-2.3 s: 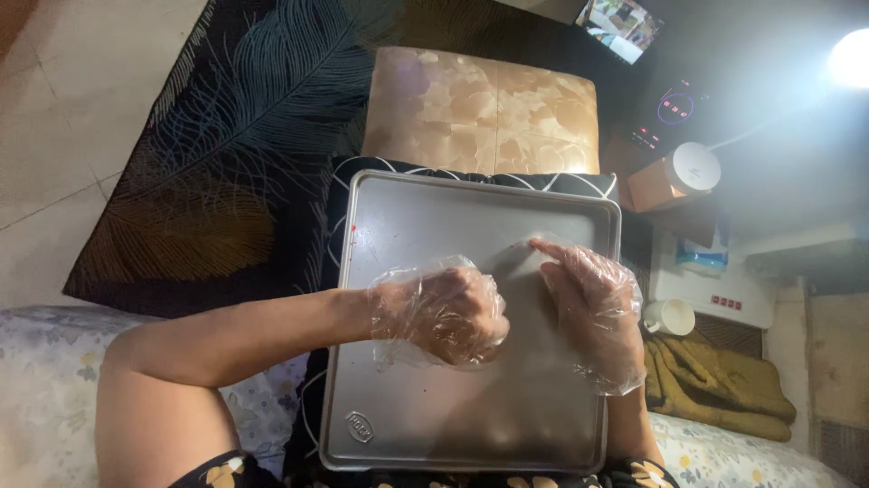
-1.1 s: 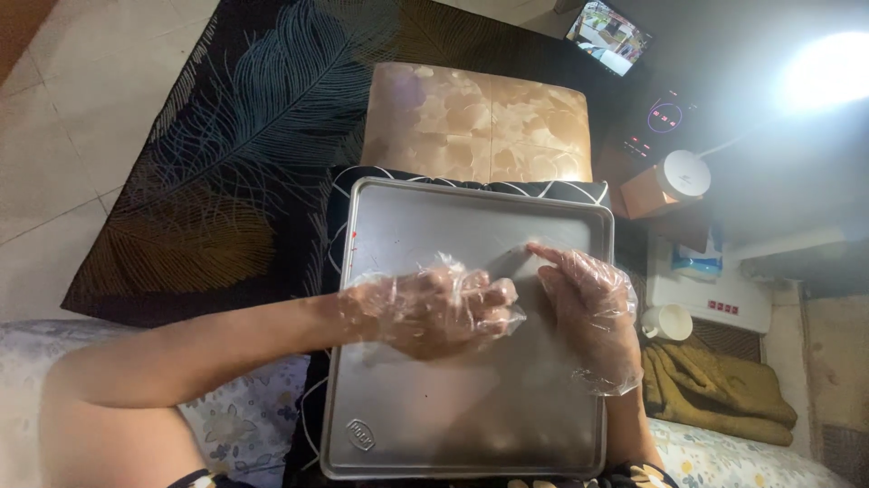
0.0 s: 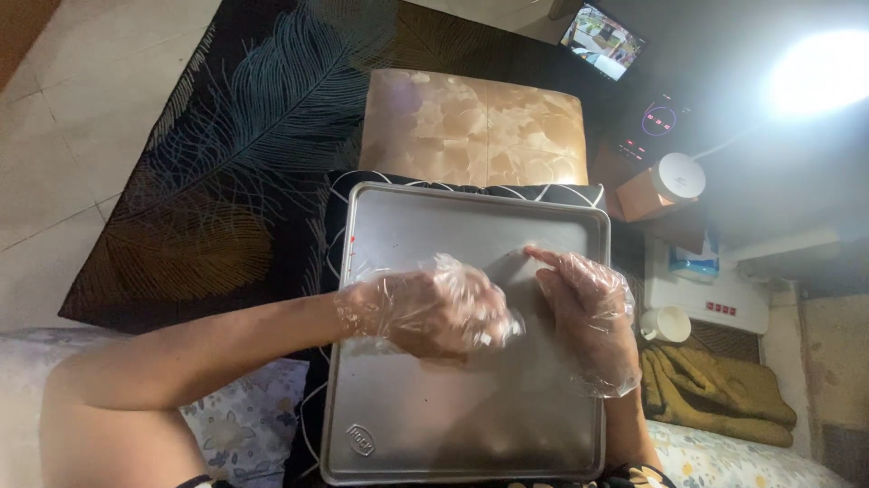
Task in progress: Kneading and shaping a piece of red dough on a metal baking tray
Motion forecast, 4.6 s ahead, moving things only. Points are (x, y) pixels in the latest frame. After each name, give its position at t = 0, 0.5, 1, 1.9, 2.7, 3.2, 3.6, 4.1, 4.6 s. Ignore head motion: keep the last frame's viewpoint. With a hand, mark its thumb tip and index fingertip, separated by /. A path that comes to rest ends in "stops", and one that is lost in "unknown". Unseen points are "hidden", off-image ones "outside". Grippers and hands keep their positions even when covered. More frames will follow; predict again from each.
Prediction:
red dough: hidden hidden hidden hidden (473, 310) (468, 305) (472, 308) (462, 318) (453, 312)
left hand: (486, 337)/(503, 325) (488, 340)/(496, 340) (482, 341)/(483, 345) (490, 336)/(500, 340) (428, 338)/(446, 316) (460, 317)/(461, 285) (443, 287)/(460, 250) (432, 272)/(438, 222) (429, 268)/(441, 222)
right hand: (539, 271)/(527, 251) (537, 273)/(525, 253) (533, 271)/(522, 250) (533, 272)/(522, 251) (465, 328)/(465, 269) (463, 315)/(467, 301) (479, 338)/(464, 270) (440, 360)/(431, 304) (435, 357)/(423, 290)

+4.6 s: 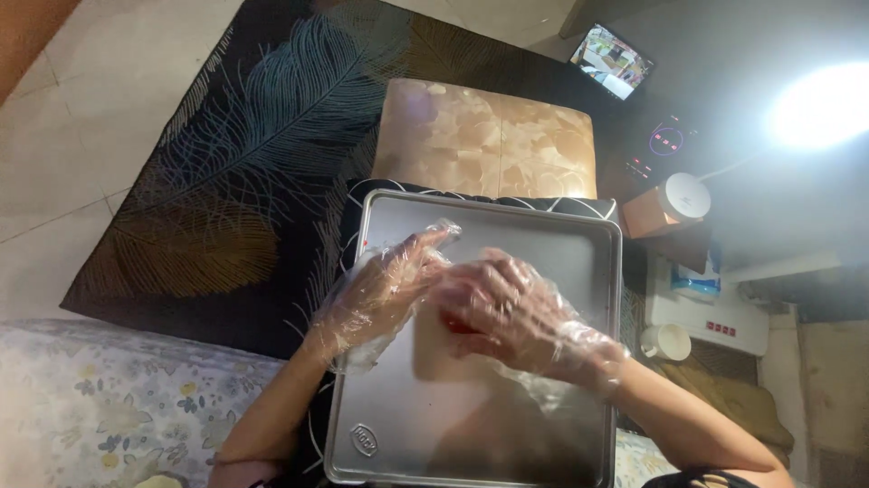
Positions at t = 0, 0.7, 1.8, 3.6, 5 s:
red dough: (463, 319) (487, 318) (506, 339) (487, 314) (462, 334)
left hand: (441, 274)/(453, 230) (420, 269)/(437, 233) (410, 272)/(436, 236) (427, 273)/(440, 244) (429, 276)/(441, 243)
right hand: (444, 362)/(434, 296) (463, 322)/(457, 332) (503, 336)/(481, 333) (479, 301)/(466, 287) (434, 352)/(442, 319)

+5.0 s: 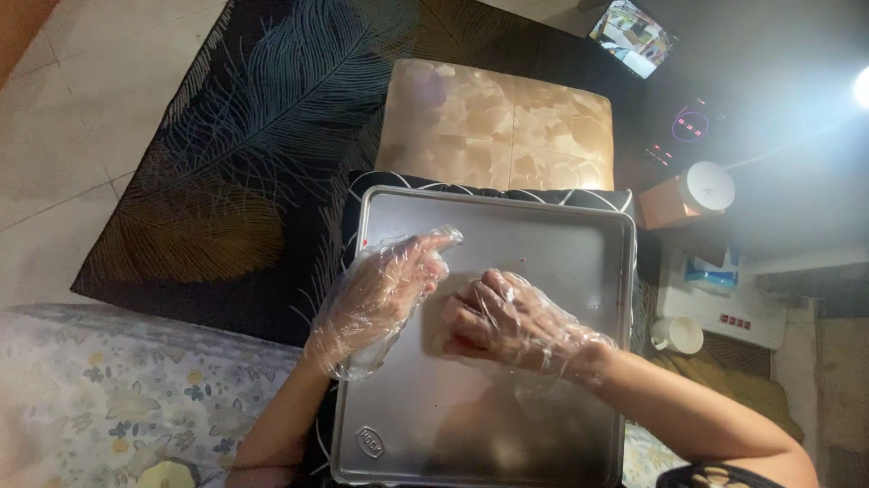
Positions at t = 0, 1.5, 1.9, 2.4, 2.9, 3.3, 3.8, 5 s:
red dough: (471, 333) (495, 319) (485, 319) (486, 342) (484, 347) (484, 353) (480, 350) (497, 333)
left hand: (438, 274)/(452, 238) (435, 271)/(447, 240) (437, 274)/(449, 242) (437, 274)/(448, 241) (423, 272)/(448, 238) (419, 272)/(448, 241) (440, 273)/(453, 238) (433, 266)/(445, 241)
right hand: (441, 352)/(450, 317) (458, 340)/(474, 310) (457, 316)/(465, 302) (448, 360)/(456, 314) (452, 377)/(454, 368) (462, 381)/(446, 365) (461, 363)/(448, 330) (459, 348)/(460, 335)

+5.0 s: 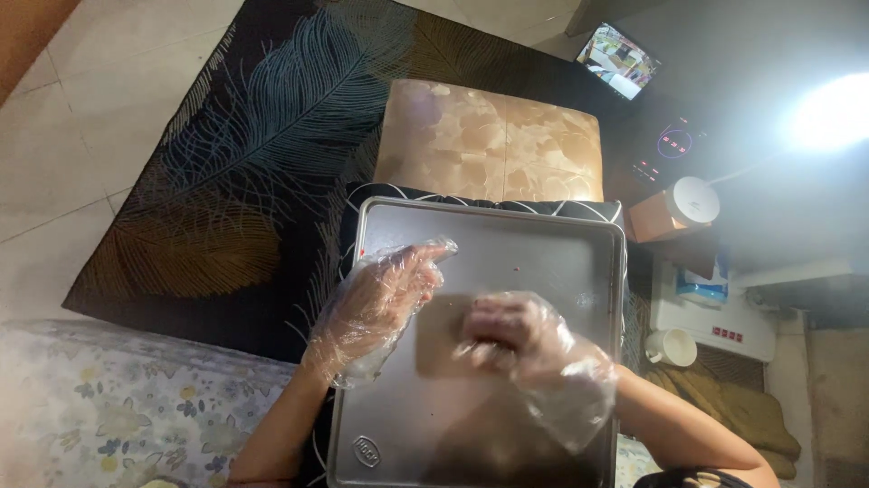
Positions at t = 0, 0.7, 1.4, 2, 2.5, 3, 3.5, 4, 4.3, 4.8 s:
red dough: (497, 340) (483, 330) (479, 352) (482, 355) (474, 359) (470, 325) (474, 332) (484, 333) (497, 330) (488, 310)
right hand: (460, 356)/(461, 344) (449, 330)/(458, 306) (493, 284)/(508, 277) (449, 354)/(457, 335) (452, 361)/(448, 335) (459, 330)/(473, 306) (441, 358)/(445, 313) (473, 320)/(476, 312) (460, 347)/(460, 315) (470, 337)/(470, 299)

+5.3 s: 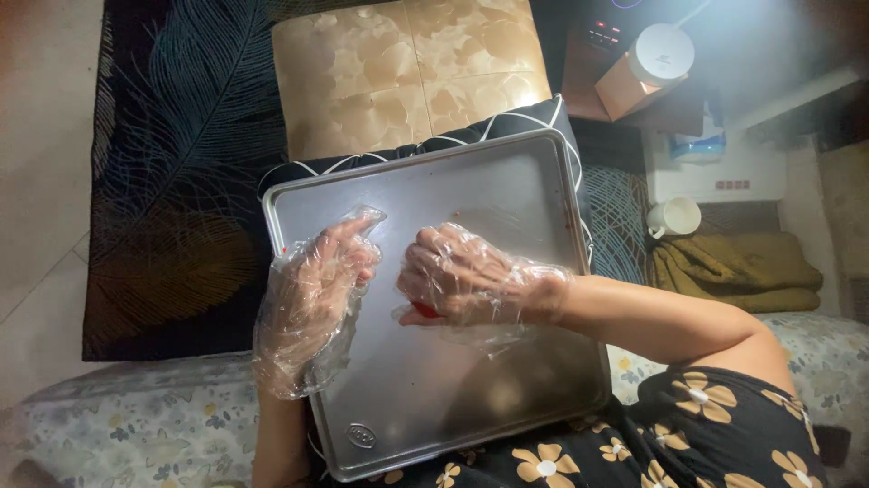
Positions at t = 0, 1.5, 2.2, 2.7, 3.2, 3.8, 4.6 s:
red dough: (428, 305) (396, 299) (410, 302) (426, 308) (393, 298) (434, 318) (433, 318)
right hand: (396, 330)/(403, 276) (397, 325)/(370, 291) (396, 320)/(392, 285) (388, 340)/(404, 306) (388, 342)/(375, 292) (408, 310)/(414, 286) (403, 320)/(419, 307)

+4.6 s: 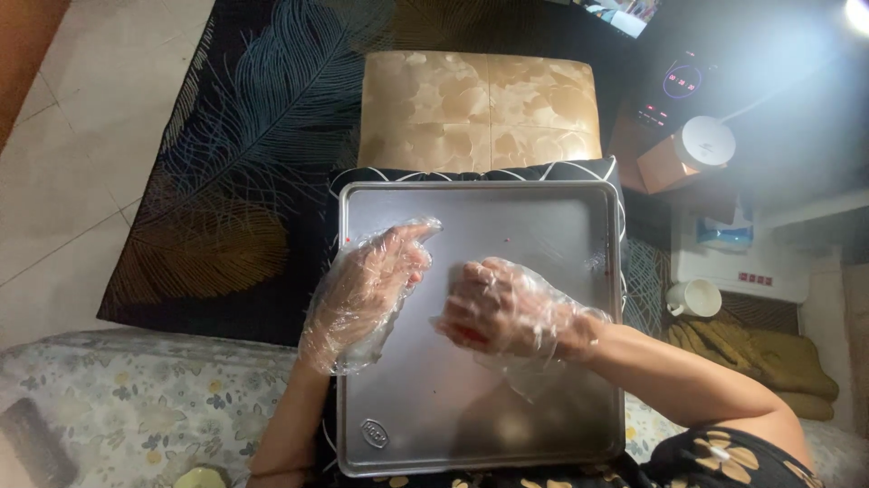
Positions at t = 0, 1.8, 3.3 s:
left hand: (417, 260)/(431, 233) (406, 262)/(426, 229) (400, 266)/(430, 232)
right hand: (441, 325)/(457, 317) (452, 321)/(454, 331) (435, 373)/(450, 340)

